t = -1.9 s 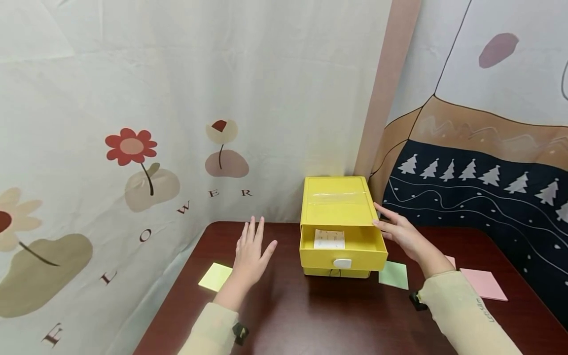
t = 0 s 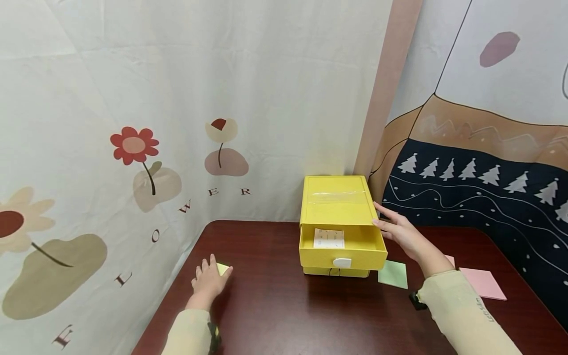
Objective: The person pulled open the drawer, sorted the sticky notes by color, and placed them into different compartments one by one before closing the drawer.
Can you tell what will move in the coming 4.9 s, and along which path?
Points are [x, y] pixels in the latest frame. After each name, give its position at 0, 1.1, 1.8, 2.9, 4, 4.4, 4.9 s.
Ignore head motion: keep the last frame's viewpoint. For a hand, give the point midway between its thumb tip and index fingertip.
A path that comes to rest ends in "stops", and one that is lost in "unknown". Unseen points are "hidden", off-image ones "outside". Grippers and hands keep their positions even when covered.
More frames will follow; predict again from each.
yellow sticky note pad: [219, 271] [217, 274] [218, 271] [226, 266] [236, 253] [242, 246] [250, 239]
left hand: [212, 262] [206, 278] [207, 272] [211, 261] [224, 254] [230, 250] [239, 246]

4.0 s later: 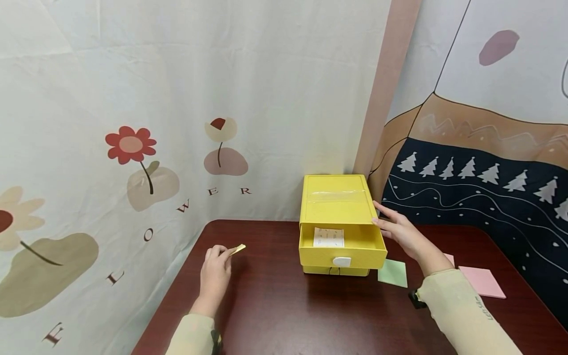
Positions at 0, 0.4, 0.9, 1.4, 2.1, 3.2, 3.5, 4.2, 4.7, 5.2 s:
yellow sticky note pad: [235, 251] [242, 245] [249, 237] [256, 231] [268, 221] [302, 225] [308, 227] [319, 232] [329, 236] [336, 238]
left hand: [224, 254] [230, 250] [239, 245] [246, 240] [258, 231] [294, 234] [298, 236] [308, 237] [320, 238] [327, 239]

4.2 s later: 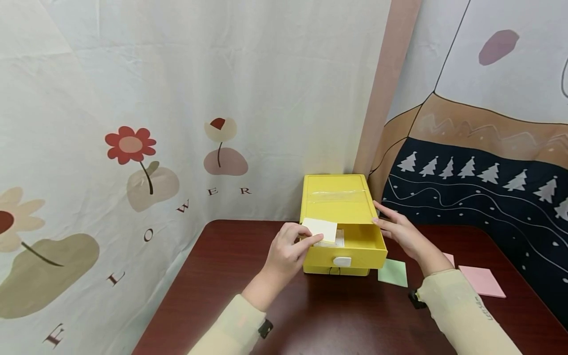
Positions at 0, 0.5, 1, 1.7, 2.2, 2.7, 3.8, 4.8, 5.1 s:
yellow sticky note pad: [319, 232] [330, 236] [337, 237] [345, 237] [349, 234] [348, 234] [343, 234] [341, 240] [339, 239]
left hand: [308, 237] [320, 238] [327, 239] [334, 237] [337, 235] [337, 233] [333, 235] [329, 240] [321, 245]

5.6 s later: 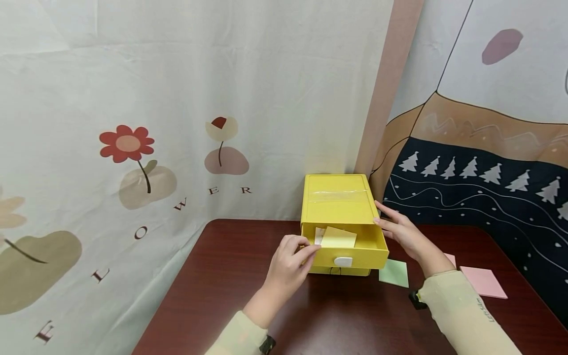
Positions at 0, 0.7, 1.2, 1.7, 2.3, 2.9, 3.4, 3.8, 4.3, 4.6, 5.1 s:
yellow drawer with white handle: [344, 252] [344, 251] [343, 247] [342, 243] [342, 240] [342, 237] stops
left hand: [310, 250] [310, 249] [310, 243] [310, 238] [310, 233] [310, 228] [310, 226] [308, 225] [305, 220] [302, 216] [300, 204]

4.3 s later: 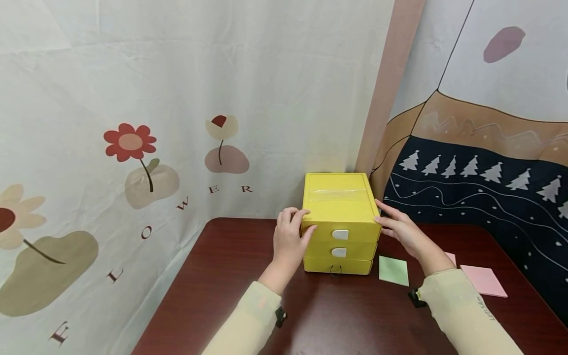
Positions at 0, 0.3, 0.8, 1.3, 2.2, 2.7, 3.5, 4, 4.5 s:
left hand: [306, 219] [302, 215] [301, 203] [302, 207] unknown
right hand: [368, 207] [368, 207] [368, 206] [369, 207] [364, 240] [338, 256] [332, 252] [332, 251] [333, 256]

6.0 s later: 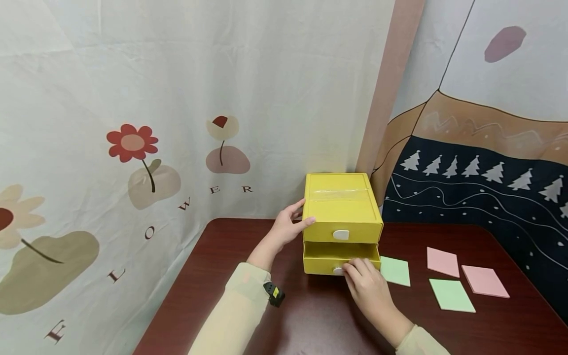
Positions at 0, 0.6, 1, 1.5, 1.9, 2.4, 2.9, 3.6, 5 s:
right hand: [336, 271] [335, 275] [336, 277] [336, 278] [336, 280] [336, 279] [360, 259] [388, 249] [382, 270]

